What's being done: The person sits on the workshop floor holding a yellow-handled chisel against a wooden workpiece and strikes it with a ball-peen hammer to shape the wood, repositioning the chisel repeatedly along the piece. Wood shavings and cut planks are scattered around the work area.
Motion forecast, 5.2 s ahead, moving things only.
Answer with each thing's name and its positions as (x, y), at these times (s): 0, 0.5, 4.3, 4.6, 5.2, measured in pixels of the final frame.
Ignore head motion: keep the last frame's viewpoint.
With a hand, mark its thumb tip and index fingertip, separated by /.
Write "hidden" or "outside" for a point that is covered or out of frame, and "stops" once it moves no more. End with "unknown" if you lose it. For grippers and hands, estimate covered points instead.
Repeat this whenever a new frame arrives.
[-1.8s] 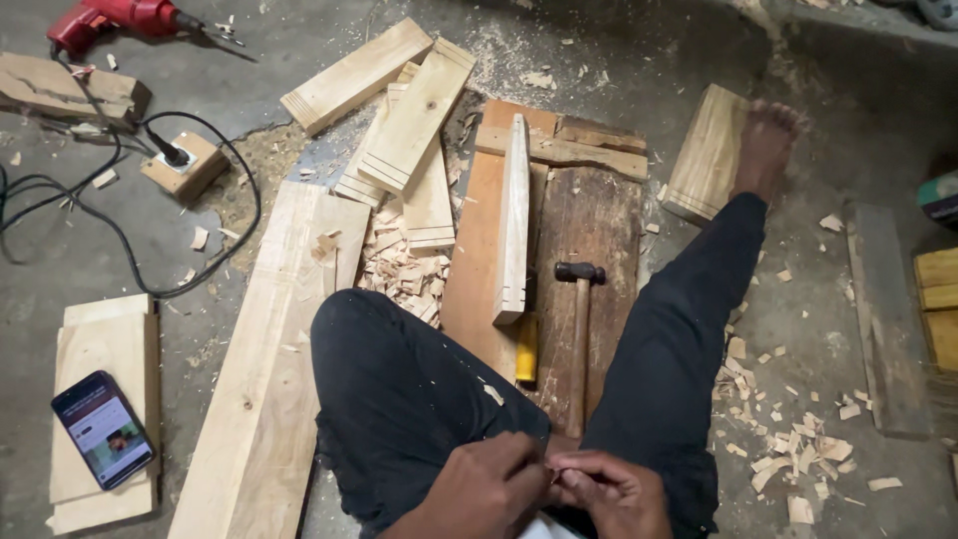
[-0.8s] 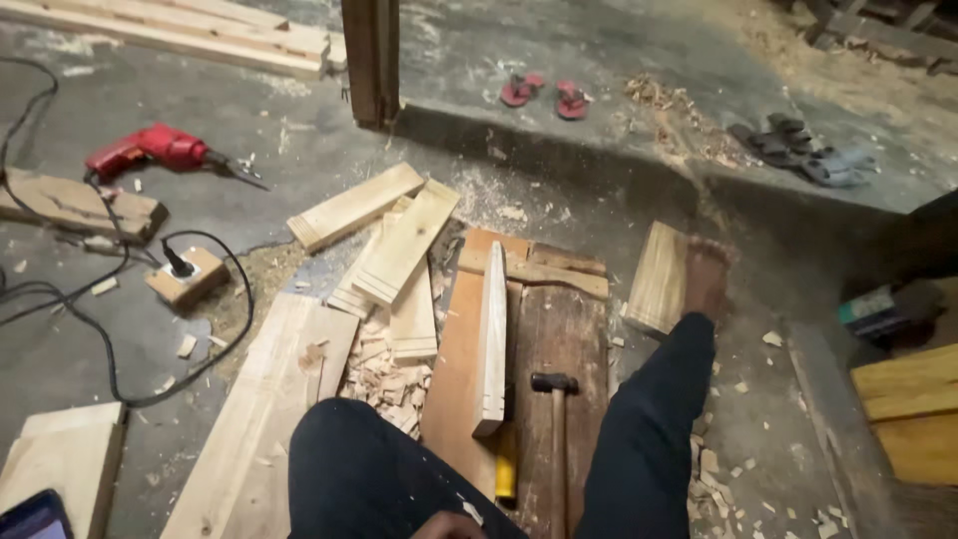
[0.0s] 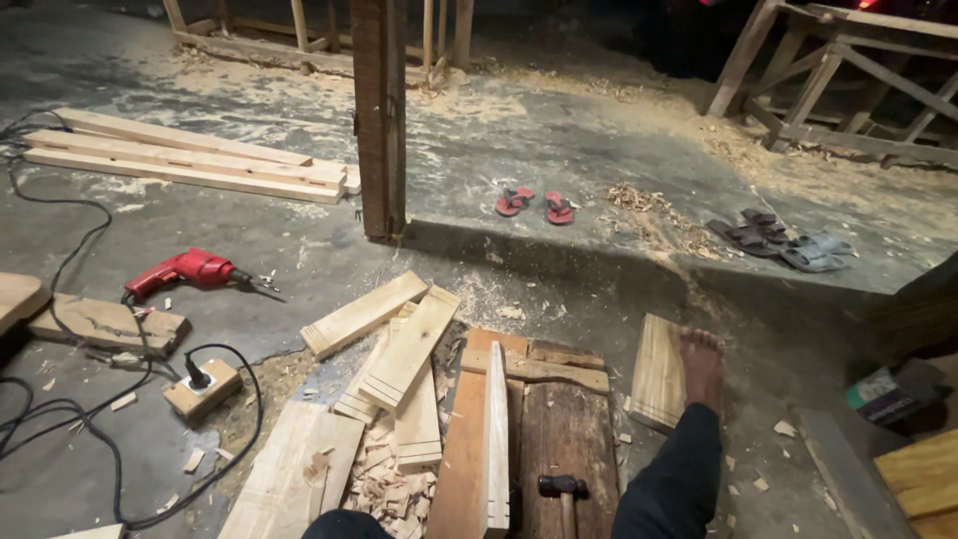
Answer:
left hand: (650, 277)/(674, 277) outside outside outside outside/(488, 489)
right hand: (683, 344)/(684, 335) (747, 479)/(742, 466) unknown

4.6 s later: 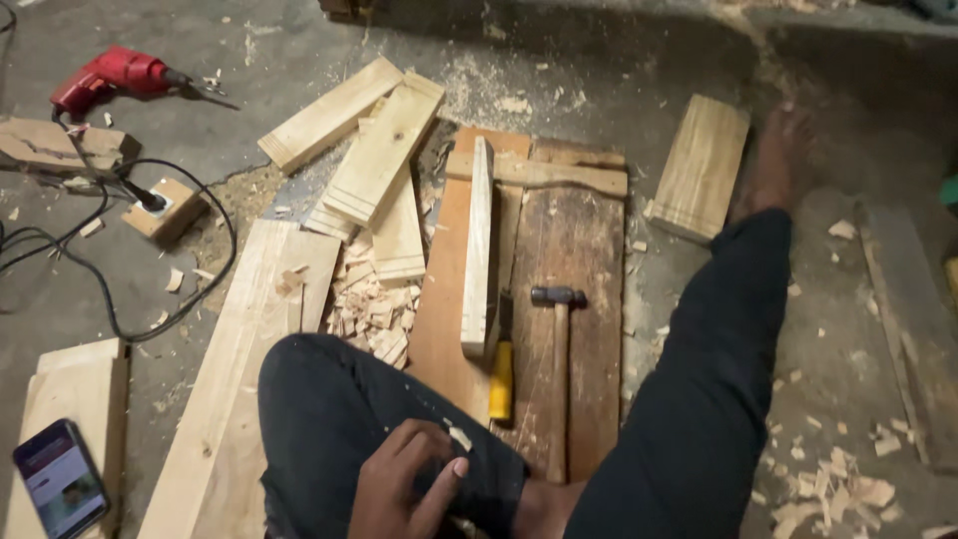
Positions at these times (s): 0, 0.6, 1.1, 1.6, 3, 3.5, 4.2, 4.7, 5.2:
yellow-handled chisel: (501, 374) (499, 338) (512, 408) (431, 457) (407, 298) (434, 326) (454, 355) (459, 353) (373, 275)
ball-peen hammer: (560, 362) (560, 362) (560, 362) hidden (517, 373) (505, 380) (527, 316) (523, 321) (517, 305)
pale notched wooden workpiece: (479, 247) (468, 248) (473, 284) (469, 311) (471, 278) stops
left hand: (466, 452)/(452, 447) (482, 355)/(445, 305) (484, 386)/(445, 326) (470, 385)/(448, 373) (424, 296)/(414, 284) (459, 348)/(445, 301) (478, 371)/(467, 315) (468, 358)/(458, 315) (417, 296)/(407, 285)
right hand: (782, 79)/(813, 58) (495, 378)/(508, 350) (512, 404)/(520, 375) (441, 445)/(443, 404) (429, 229)/(478, 132) (434, 265)/(480, 198) (530, 375)/(525, 343) (547, 371)/(543, 337) (540, 354)/(538, 321)

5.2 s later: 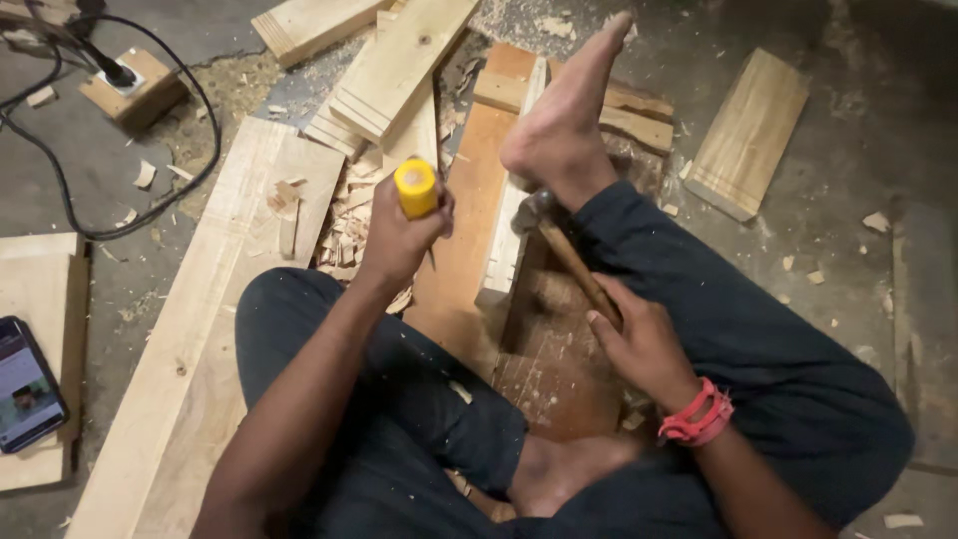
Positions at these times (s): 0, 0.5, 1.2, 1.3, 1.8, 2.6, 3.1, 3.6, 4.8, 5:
yellow-handled chisel: (418, 192) (444, 216) (486, 213) (482, 212) (499, 216) (503, 245) (480, 239) (503, 224) (479, 249) (490, 246)
ball-peen hammer: (566, 255) (560, 259) (572, 260) (588, 246) (764, 330) (545, 250) (546, 260) (587, 254) (545, 279) (710, 247)
left hand: (462, 227)/(451, 211) (488, 232)/(472, 226) (521, 244)/(507, 232) (522, 243)/(508, 230) (527, 251)/(516, 237) (518, 266)/(517, 243) (524, 267)/(515, 247) (530, 263)/(518, 249) (516, 282)/(511, 261) (514, 282)/(506, 265)
right hand: (590, 314)/(591, 276) (577, 315)/(577, 284) (586, 317)/(584, 301) (595, 314)/(598, 293) (703, 235)/(709, 224) (603, 293)/(589, 253) (566, 236)/(558, 198) (560, 235)/(563, 202) (595, 326)/(592, 288) (678, 312)/(674, 270)

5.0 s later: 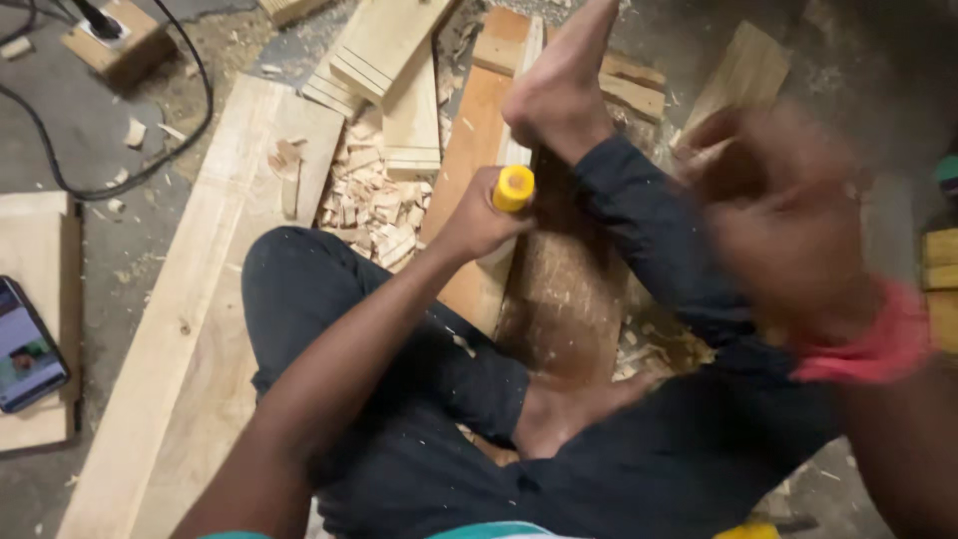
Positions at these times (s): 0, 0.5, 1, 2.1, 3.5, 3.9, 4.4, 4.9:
yellow-handled chisel: (510, 190) (497, 205) (469, 156) (542, 163) (482, 182) (493, 163) (505, 170) (528, 166)
ball-peen hammer: (733, 165) (603, 203) (700, 244) (785, 263) (609, 168) (756, 206) (735, 226) (777, 178)
left hand: (533, 224)/(526, 208) (516, 218)/(510, 206) (513, 185)/(493, 183) (563, 198)/(553, 189) (515, 196)/(504, 183) (528, 193)/(511, 186) (543, 198)/(530, 189) (554, 201)/(543, 190)
right hand: (702, 227)/(700, 188) (614, 266)/(625, 245) (664, 279)/(668, 271) (753, 199)/(772, 166) (629, 226)/(629, 194) (693, 229)/(707, 214) (685, 251)/(695, 232) (708, 219)/(727, 201)

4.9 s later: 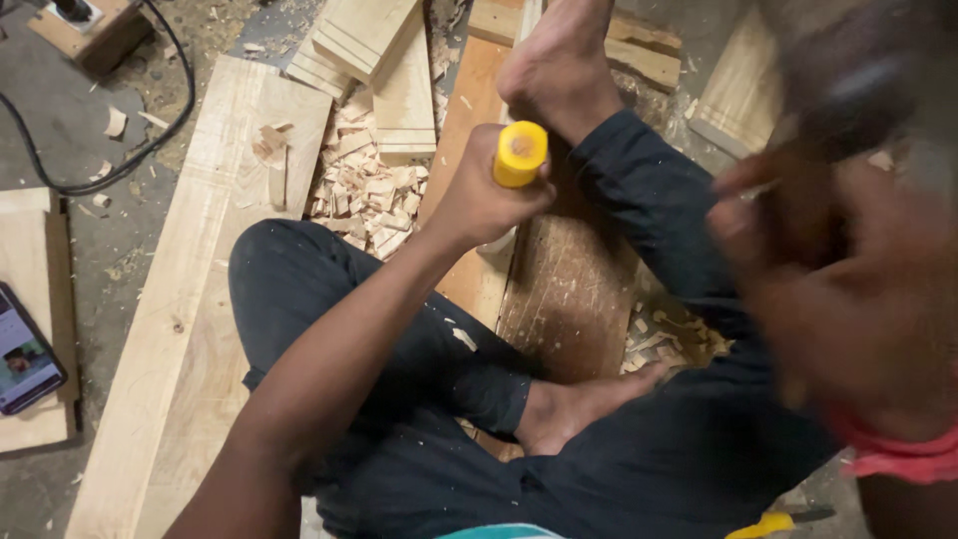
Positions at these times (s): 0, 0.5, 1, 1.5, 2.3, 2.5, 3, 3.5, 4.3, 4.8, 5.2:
yellow-handled chisel: (518, 156) (522, 162) (522, 169) (511, 178) (522, 175) (503, 193) (480, 179) (456, 164) (499, 149) (509, 159) (513, 163)
ball-peen hammer: (816, 172) (602, 133) (586, 130) (572, 167) (825, 211) (563, 217) (547, 210) (715, 221) (658, 128) (614, 123) (646, 111)
left hand: (549, 195)/(536, 182) (549, 199)/(538, 185) (549, 208)/(536, 192) (551, 219)/(541, 197) (546, 220)/(538, 205) (543, 223)/(540, 203) (529, 222)/(518, 206) (508, 198)/(487, 194) (543, 188)/(524, 178) (542, 197)/(529, 181) (545, 199)/(531, 183)
right hand: (728, 223)/(751, 198) (663, 224)/(655, 185) (649, 247)/(652, 185) (603, 237)/(598, 184) (479, 72)/(481, 7) (580, 240)/(583, 193) (599, 242)/(603, 208) (663, 255)/(680, 234) (628, 176)/(639, 142) (606, 193)/(594, 154) (628, 168)/(639, 156)

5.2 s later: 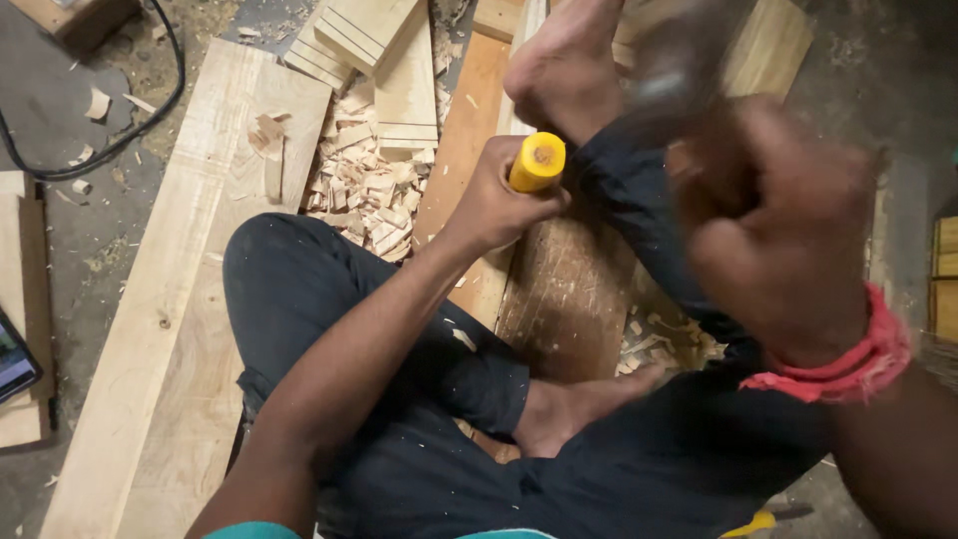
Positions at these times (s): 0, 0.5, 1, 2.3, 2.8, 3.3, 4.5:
yellow-handled chisel: (536, 165) (537, 170) (524, 174) (523, 207) (592, 141) (599, 169) (591, 164)
ball-peen hammer: (696, 120) (819, 113) (715, 128) (663, 226) (811, 309) (815, 326) (931, 155)
left hand: (567, 202)/(553, 186) (561, 210)/(550, 194) (549, 215)/(538, 200) (538, 196)/(519, 185) (607, 192)/(602, 146) (615, 213)/(622, 166) (603, 211)/(601, 177)
right hand: (673, 176)/(685, 165) (690, 176)/(692, 150) (644, 197)/(648, 171) (662, 276)/(663, 251) (749, 333)/(752, 313) (750, 344)/(754, 326) (560, 85)/(555, 30)

